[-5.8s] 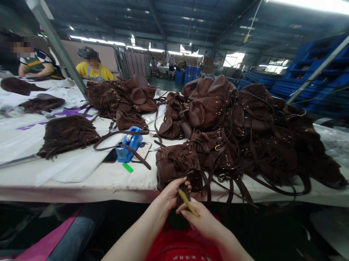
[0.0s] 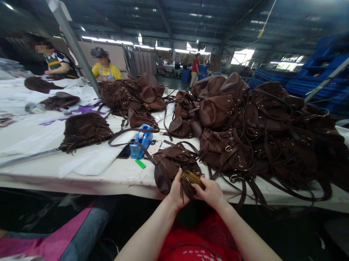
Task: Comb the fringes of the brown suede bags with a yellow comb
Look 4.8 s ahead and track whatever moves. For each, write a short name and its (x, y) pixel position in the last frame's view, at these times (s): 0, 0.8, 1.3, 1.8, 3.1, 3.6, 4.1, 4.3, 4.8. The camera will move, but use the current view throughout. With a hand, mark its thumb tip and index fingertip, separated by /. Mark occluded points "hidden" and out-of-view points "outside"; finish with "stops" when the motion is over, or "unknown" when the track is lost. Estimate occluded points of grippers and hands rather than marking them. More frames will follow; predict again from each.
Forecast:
yellow wide-tooth comb: (193, 180) (193, 220) (195, 164) (199, 161) (182, 167) (179, 174) (165, 222) (165, 232) (190, 182)
brown suede fringed bag: (176, 168) (177, 169) (176, 176) (175, 182) (169, 183) (170, 180) stops
left hand: (183, 169)/(200, 173) (191, 180)/(193, 184) unknown
right hand: (194, 184)/(199, 187) (197, 240)/(206, 232) (192, 187)/(193, 178) (197, 162)/(194, 157) (175, 178)/(176, 173) (177, 189)/(174, 185) (183, 220)/(177, 191) (186, 230)/(174, 200) (192, 196)/(191, 187)

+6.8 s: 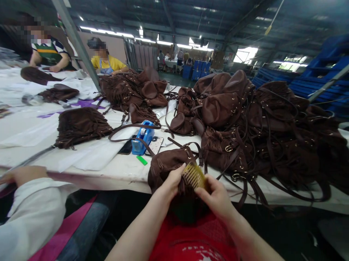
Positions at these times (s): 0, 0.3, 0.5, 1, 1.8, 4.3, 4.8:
yellow wide-tooth comb: (195, 178) (189, 175) (197, 179) (176, 185) (185, 174) hidden hidden
right hand: (191, 198)/(196, 195) (192, 186)/(193, 178) (199, 191)/(198, 182) (181, 200)/(182, 191) (187, 178)/(194, 180) unknown

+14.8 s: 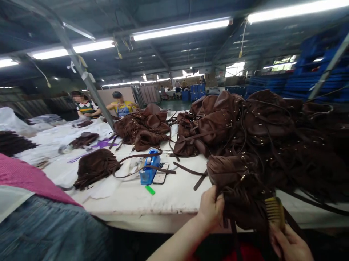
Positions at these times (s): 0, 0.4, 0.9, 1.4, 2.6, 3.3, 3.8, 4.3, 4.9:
yellow wide-tooth comb: hidden (255, 205) (223, 187) (207, 194) (221, 202) (207, 223) (216, 241) outside (204, 199)
brown suede fringed bag: (240, 190) (202, 187) (201, 185) (200, 187) (200, 189) (200, 190) (203, 190) (206, 191) (202, 188)
left hand: (220, 193)/(226, 192) (187, 187)/(182, 180) (207, 202)/(206, 199) (212, 231)/(215, 230) (210, 198)/(219, 200) (207, 196)/(208, 201) unknown

